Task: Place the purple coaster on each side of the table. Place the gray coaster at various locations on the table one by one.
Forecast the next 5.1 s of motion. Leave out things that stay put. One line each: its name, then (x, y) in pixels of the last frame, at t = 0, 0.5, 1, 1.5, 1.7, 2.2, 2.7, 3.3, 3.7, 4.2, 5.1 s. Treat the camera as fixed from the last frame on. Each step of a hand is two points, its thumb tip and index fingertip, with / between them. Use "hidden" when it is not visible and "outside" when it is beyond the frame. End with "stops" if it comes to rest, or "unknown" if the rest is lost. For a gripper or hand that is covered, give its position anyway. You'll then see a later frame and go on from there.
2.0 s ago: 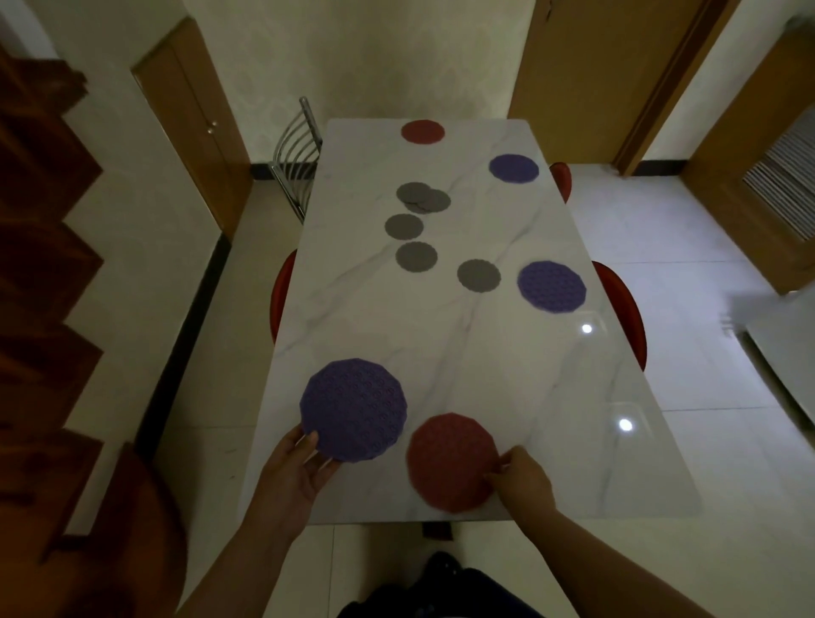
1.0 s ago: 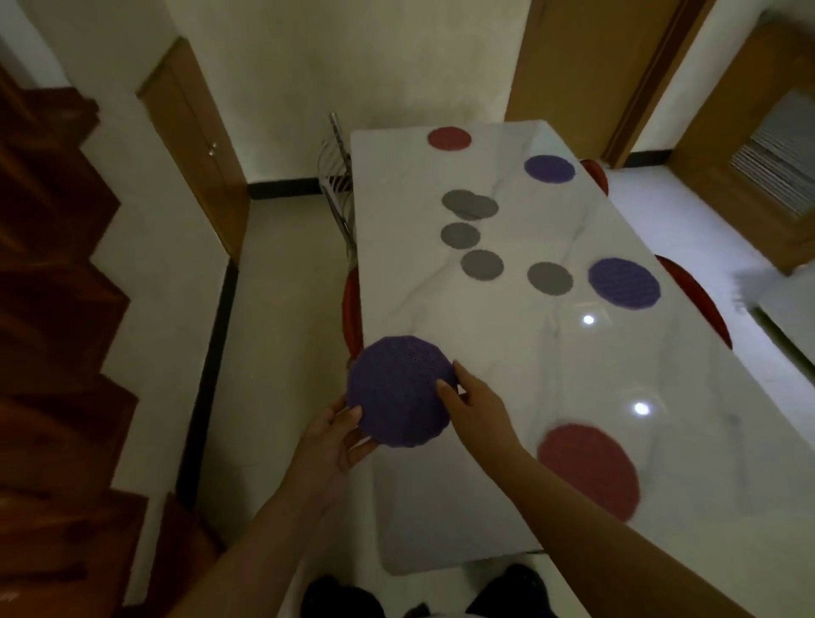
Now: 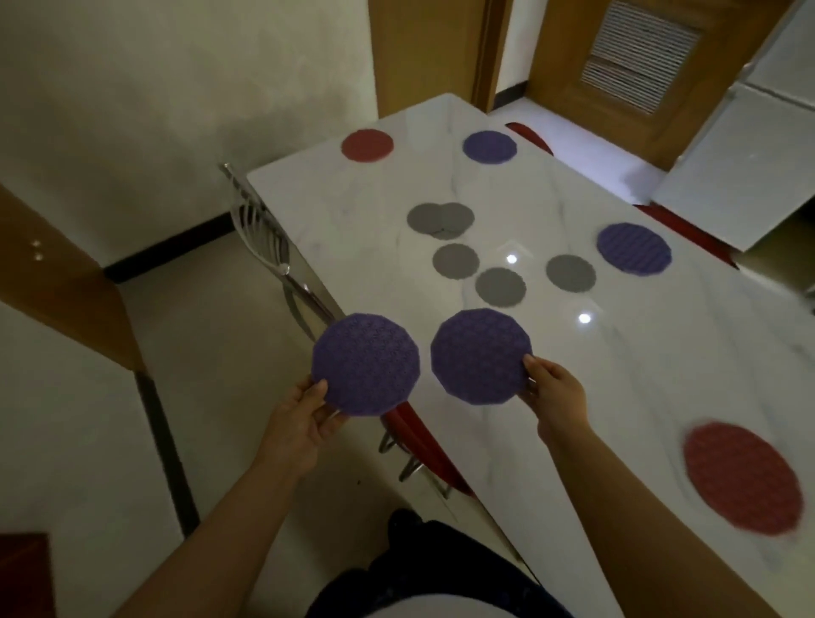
purple polygonal coaster: (481, 356) (481, 373) (469, 382) (470, 385) (466, 380) (438, 337) stops
purple polygonal coaster: (365, 364) (391, 328) (398, 312) (405, 297) (403, 293) (395, 246) (351, 229) (346, 250) (348, 252) (344, 246) (334, 240)
left hand: (326, 383)/(328, 369) (347, 318)/(355, 312) (355, 292)/(365, 288) (363, 278)/(374, 275) (362, 274)/(372, 268) (349, 211)/(356, 211) (317, 186)/(324, 188) (323, 199)/(322, 218) (326, 200)/(325, 221) (322, 195)/(325, 209) (378, 226)/(387, 231)
right hand: (527, 361)/(522, 361) (514, 391)/(512, 396) (490, 415)/(491, 416) (495, 423)/(505, 425) (498, 399)/(498, 396) (418, 244)/(417, 233) (353, 230)/(363, 233) (338, 239)/(350, 249) (341, 240)/(354, 252) (350, 239)/(372, 251) (460, 264)/(486, 261)

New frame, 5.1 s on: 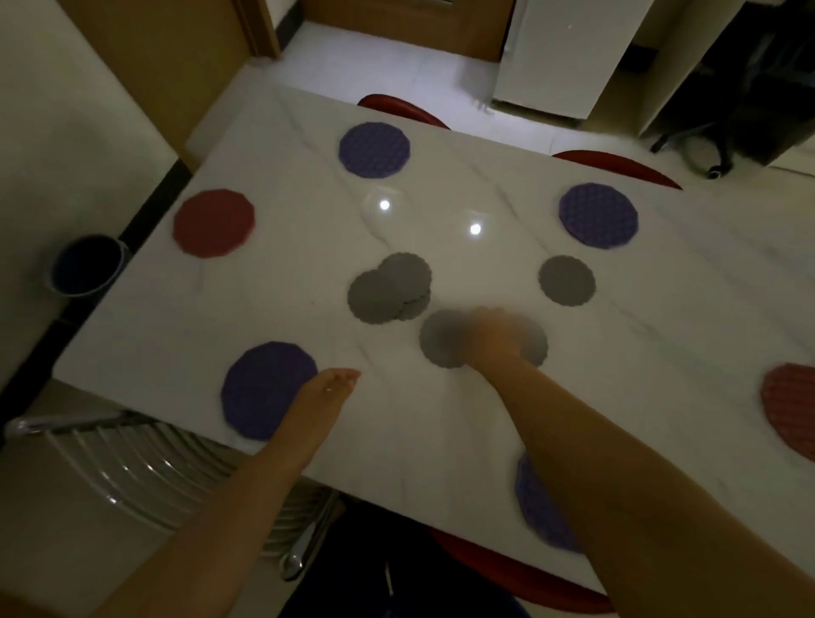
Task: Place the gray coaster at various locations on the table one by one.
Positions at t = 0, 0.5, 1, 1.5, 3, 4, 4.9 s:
gray scalloped coaster: (444, 338) (441, 343) (402, 335) (360, 338) hidden hidden (347, 324)
gray scalloped coaster: (374, 297) (374, 297) (374, 297) (374, 297) (363, 327) (334, 327) (356, 325)
gray scalloped coaster: (406, 274) (406, 274) (406, 274) (406, 274) (406, 274) (398, 279) (391, 303)
left hand: (351, 377)/(360, 371) (361, 367)/(370, 361) (357, 346)/(363, 340) (330, 347)/(339, 336) (324, 337)/(334, 324) (301, 335)/(307, 320) (335, 330)/(343, 316)
right hand: (457, 343)/(477, 318) (461, 346)/(473, 323) (434, 318)/(425, 318) (394, 309)/(392, 318) (388, 313)/(387, 310) (403, 275)/(424, 258) (419, 290)/(418, 286)

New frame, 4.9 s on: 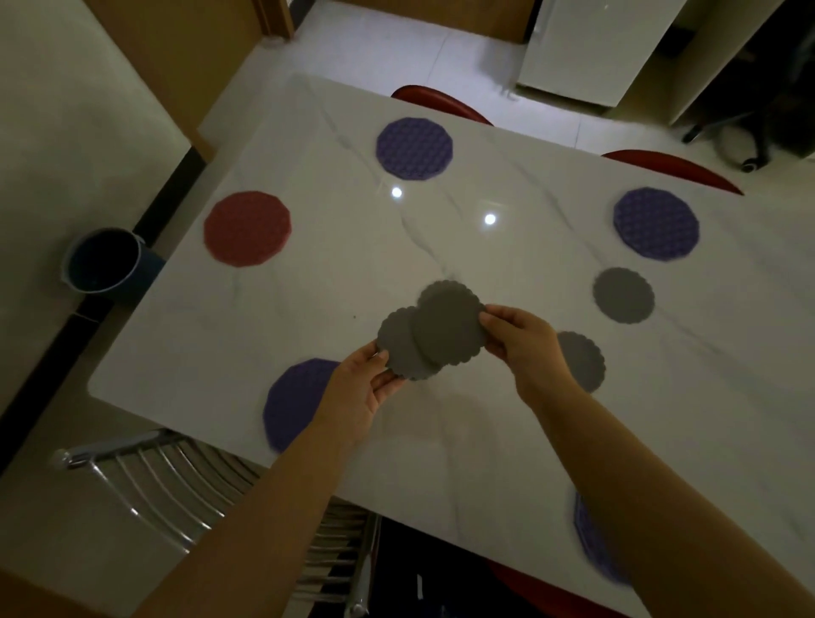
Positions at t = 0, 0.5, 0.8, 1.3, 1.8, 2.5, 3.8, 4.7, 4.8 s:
gray scalloped coaster: (450, 326) (439, 352) (438, 358) (411, 348) (389, 351) hidden hidden hidden hidden
gray scalloped coaster: (439, 288) (439, 288) (439, 288) (439, 288) (435, 302) (573, 371) (616, 371) hidden hidden
gray scalloped coaster: (582, 359) (582, 359) (582, 359) (582, 359) (582, 359) (582, 359) (567, 361) (557, 370) (556, 372)
left hand: (387, 353)/(395, 338) (407, 360)/(417, 347) (408, 364)/(418, 352) (383, 361)/(392, 345) (362, 366)/(368, 349) (457, 359)/(466, 347) (481, 369)/(488, 354) (514, 374)/(523, 360) (514, 374)/(524, 360)
right hand: (481, 313)/(479, 308) (474, 340)/(476, 336) (470, 345)/(471, 340) (460, 303)/(475, 292) (460, 307)/(475, 294) (532, 347)/(535, 347) (589, 366)/(600, 361) (579, 381)/(592, 384) (577, 382)/(593, 385)

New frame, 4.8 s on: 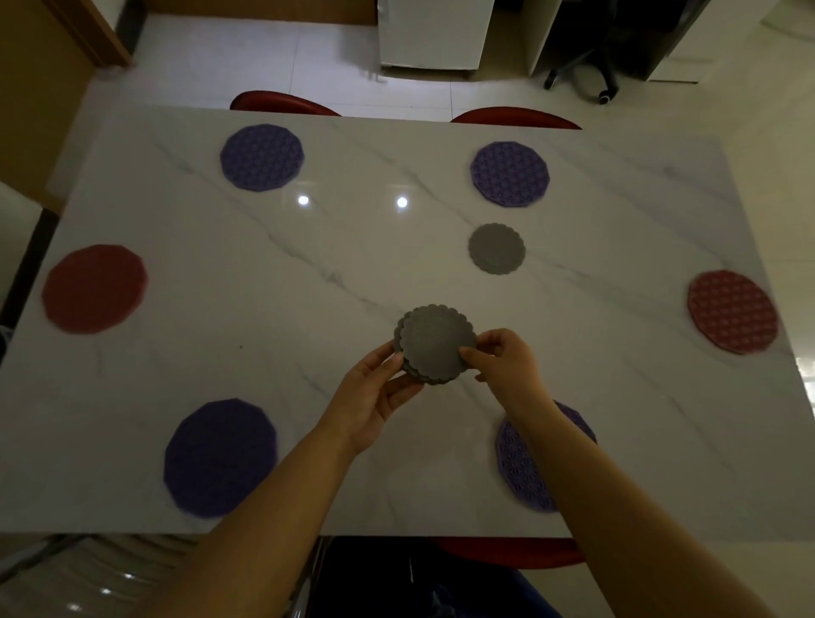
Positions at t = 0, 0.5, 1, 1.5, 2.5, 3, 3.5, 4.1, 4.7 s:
gray scalloped coaster: (438, 343) (433, 344) (423, 307) (430, 308) hidden hidden hidden (164, 496) (147, 500)
gray scalloped coaster: (497, 248) (497, 248) (493, 248) (495, 244) (428, 375) (393, 412) (247, 464) (226, 464) (324, 460)
left hand: (401, 357)/(409, 340) (407, 355)/(408, 337) (400, 317)/(403, 302) (408, 319)/(412, 302) (396, 390)/(404, 369) (359, 434)/(367, 412) (202, 500)/(218, 474) (126, 546)/(143, 513) (93, 563)/(105, 524)
right hand: (461, 345)/(474, 344) (454, 346)/(473, 337) (501, 251)/(527, 237) (520, 237)/(521, 237) (458, 364)/(462, 345) (425, 393)/(431, 368) (281, 446)/(275, 423) (266, 459)/(269, 454) (351, 460)/(358, 453)

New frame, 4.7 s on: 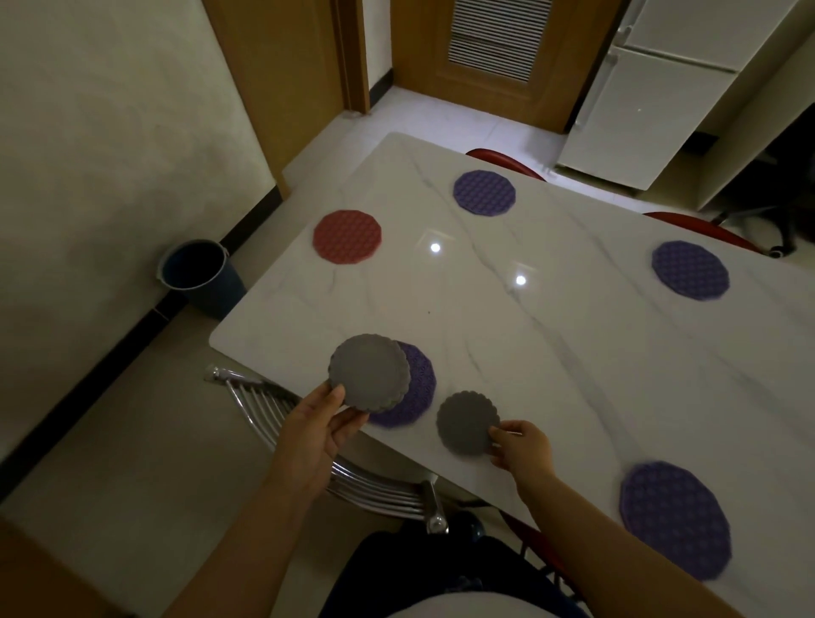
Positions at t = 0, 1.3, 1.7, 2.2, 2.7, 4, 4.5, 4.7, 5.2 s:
gray scalloped coaster: hidden hidden (719, 539) (725, 527) outside outside outside outside outside
gray scalloped coaster: (369, 372) (687, 503) outside (788, 591) stops
left hand: (341, 388)/(349, 371) (687, 520)/(677, 495) (691, 553)/(688, 530) (701, 543)/(689, 513) outside outside outside outside outside
right hand: (492, 431)/(497, 430) outside outside outside outside outside outside outside outside

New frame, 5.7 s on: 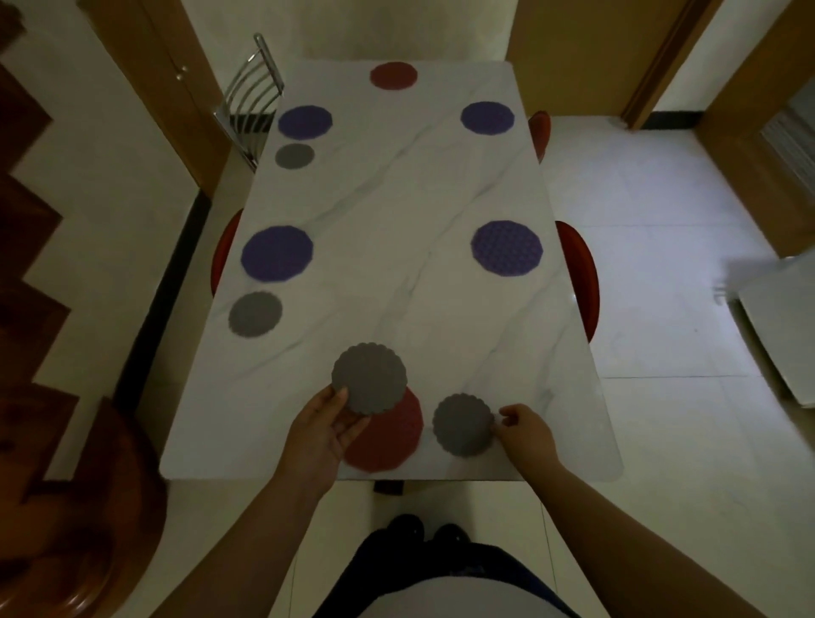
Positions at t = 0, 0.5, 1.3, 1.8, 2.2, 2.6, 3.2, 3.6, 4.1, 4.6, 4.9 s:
gray scalloped coaster: hidden hidden hidden hidden (516, 204) (533, 205) (542, 203) (532, 164) (516, 113) (497, 64) (481, 68)
gray scalloped coaster: (369, 377) (508, 353) (606, 276) (543, 214) (517, 182) (511, 182) (508, 198) stops
left hand: (347, 390)/(353, 378) (487, 363)/(483, 352) (601, 290)/(578, 283) (541, 225)/(530, 224) (524, 212)/(517, 205) (548, 217)/(537, 214) (562, 211)/(545, 217) (538, 180)/(538, 174) (523, 121)/(515, 125) (504, 81)/(503, 75) (494, 91)/(493, 86)
right hand: (494, 424)/(500, 412) (575, 363)/(566, 350) (627, 270)/(603, 252) (554, 196)/(546, 195) (521, 163)/(516, 167) (516, 168)/(511, 174) (508, 171)/(501, 175) (527, 137)/(510, 145) (519, 102)/(497, 98) (493, 51)/(493, 49) (484, 55)/(480, 57)

